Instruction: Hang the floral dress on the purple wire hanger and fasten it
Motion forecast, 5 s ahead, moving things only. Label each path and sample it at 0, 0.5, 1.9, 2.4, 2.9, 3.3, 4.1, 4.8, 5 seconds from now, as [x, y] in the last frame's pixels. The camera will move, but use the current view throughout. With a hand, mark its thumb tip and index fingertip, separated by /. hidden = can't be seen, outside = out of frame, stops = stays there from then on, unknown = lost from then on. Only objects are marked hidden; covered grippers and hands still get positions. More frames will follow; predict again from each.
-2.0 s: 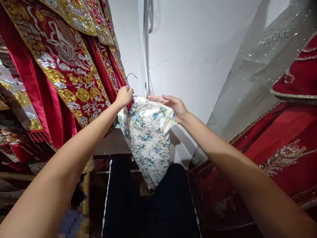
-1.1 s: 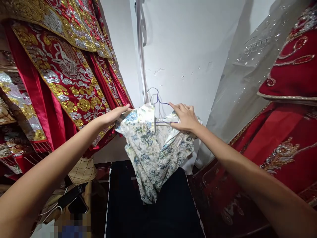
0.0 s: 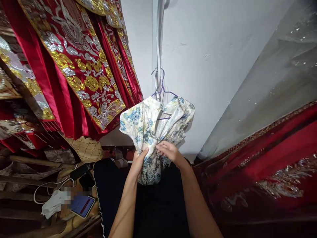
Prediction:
white and blue floral dress: [156, 136] [155, 138] [152, 142] [163, 138] [165, 136] [162, 141] [160, 138] [165, 143] [165, 159]
left hand: [149, 149]/[145, 144] [153, 153]/[149, 143] [131, 147]/[127, 143] [159, 159]/[157, 165] [172, 164]/[171, 167] [168, 102]/[169, 104] [119, 112]/[121, 113] unknown
right hand: [158, 148]/[159, 151] [161, 152]/[162, 153] [164, 150]/[165, 157] [162, 151]/[163, 156] [172, 101]/[173, 107] [172, 104]/[173, 107] [173, 138]/[176, 141] [171, 151]/[174, 154] [168, 144]/[168, 154]

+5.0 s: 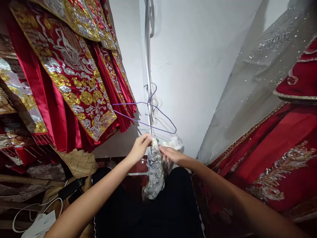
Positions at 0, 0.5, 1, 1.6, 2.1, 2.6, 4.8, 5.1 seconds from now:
white and blue floral dress: [157, 165] [152, 166] [148, 156] [152, 156] [163, 143] [157, 148] [149, 149] [142, 145]
purple wire hanger: [148, 113] [148, 113] [148, 113] [159, 114] [151, 109] [150, 111] [145, 113] [145, 113]
left hand: [152, 139]/[151, 145] [153, 151]/[151, 160] [126, 150]/[122, 152] [138, 115]/[141, 110] [129, 109]/[126, 112] [128, 113]/[126, 116] [145, 148]/[147, 143] [141, 153]/[139, 150]
right hand: [159, 151]/[160, 160] [158, 143]/[157, 140] unknown

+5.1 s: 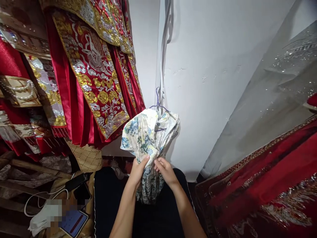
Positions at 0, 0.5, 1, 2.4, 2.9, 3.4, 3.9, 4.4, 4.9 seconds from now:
white and blue floral dress: [150, 147] [151, 147] [157, 145] [160, 143] [161, 148] [159, 157] [151, 173] [156, 163] [154, 157]
left hand: [149, 155]/[147, 151] [148, 157]/[147, 152] [154, 167]/[155, 167] [139, 102]/[140, 105] [125, 123]/[125, 123] [147, 152]/[145, 148] [161, 134]/[162, 138] [137, 153]/[131, 155] [133, 133]/[130, 136]
right hand: [154, 160]/[155, 164] [163, 159]/[163, 164] [150, 166]/[151, 171] [157, 138]/[159, 140] [159, 159]/[161, 161] [159, 164]/[161, 166] [159, 156]/[156, 155] [170, 127]/[166, 126] [173, 128]/[172, 130]

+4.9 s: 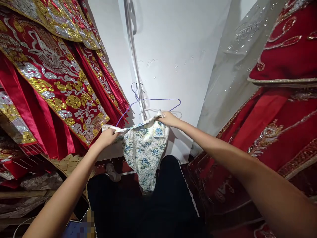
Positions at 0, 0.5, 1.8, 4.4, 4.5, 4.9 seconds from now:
white and blue floral dress: [144, 151] [146, 154] [148, 144] [162, 183] [162, 184] [149, 194]
purple wire hanger: [142, 110] [142, 110] [137, 111] [144, 176] [142, 174] [135, 154]
left hand: [119, 133]/[117, 137] [120, 137]/[115, 141] [118, 116]/[121, 115] [159, 183]/[159, 180] [154, 182]/[154, 180] [142, 175]/[138, 178]
right hand: [156, 120]/[157, 122] [157, 122]/[160, 124] [168, 111]/[172, 105] unknown

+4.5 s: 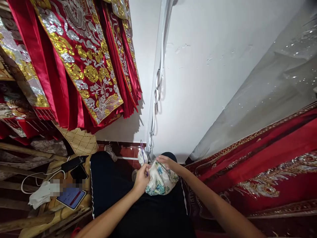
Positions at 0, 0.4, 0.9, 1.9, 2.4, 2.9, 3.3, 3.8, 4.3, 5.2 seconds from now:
white and blue floral dress: [159, 177] [149, 184] [133, 176] [166, 145] [157, 147] [159, 148] [155, 141] [156, 138] [163, 133] [143, 135]
purple wire hanger: [145, 164] [148, 143] [150, 125] [191, 109] [184, 126] [175, 121] [167, 107] [182, 98] [187, 89] [165, 91]
left hand: [152, 174]/[152, 171] [146, 165]/[141, 167] [112, 160]/[109, 155] [141, 135]/[142, 130] [141, 111]/[142, 110] [145, 110]/[148, 112] [145, 98]/[136, 106] [156, 86]/[142, 95] [154, 86]/[151, 86] [154, 93]/[160, 82]
right hand: [157, 159]/[156, 162] [154, 147]/[156, 126] [172, 120]/[180, 105] [203, 107]/[203, 113] [190, 123]/[190, 124] [181, 118]/[182, 120] [191, 123]/[197, 128] [196, 112]/[191, 112] [186, 87]/[184, 85] [164, 102]/[163, 92]

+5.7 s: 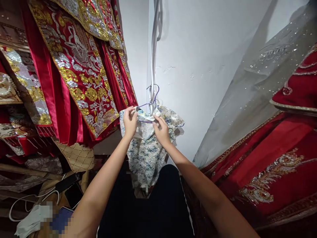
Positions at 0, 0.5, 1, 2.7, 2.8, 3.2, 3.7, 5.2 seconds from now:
white and blue floral dress: [149, 145] [154, 142] [148, 145] [146, 144] [146, 142] [154, 154] [147, 169] [153, 152]
left hand: [138, 114]/[137, 110] [145, 125]/[144, 126] [149, 142]/[149, 134] [109, 115]/[112, 115] [108, 127]/[109, 125] [127, 144]/[128, 143] [143, 141]/[145, 141] [133, 114]/[139, 111]
right hand: [154, 124]/[153, 117] [150, 141]/[151, 141] unknown

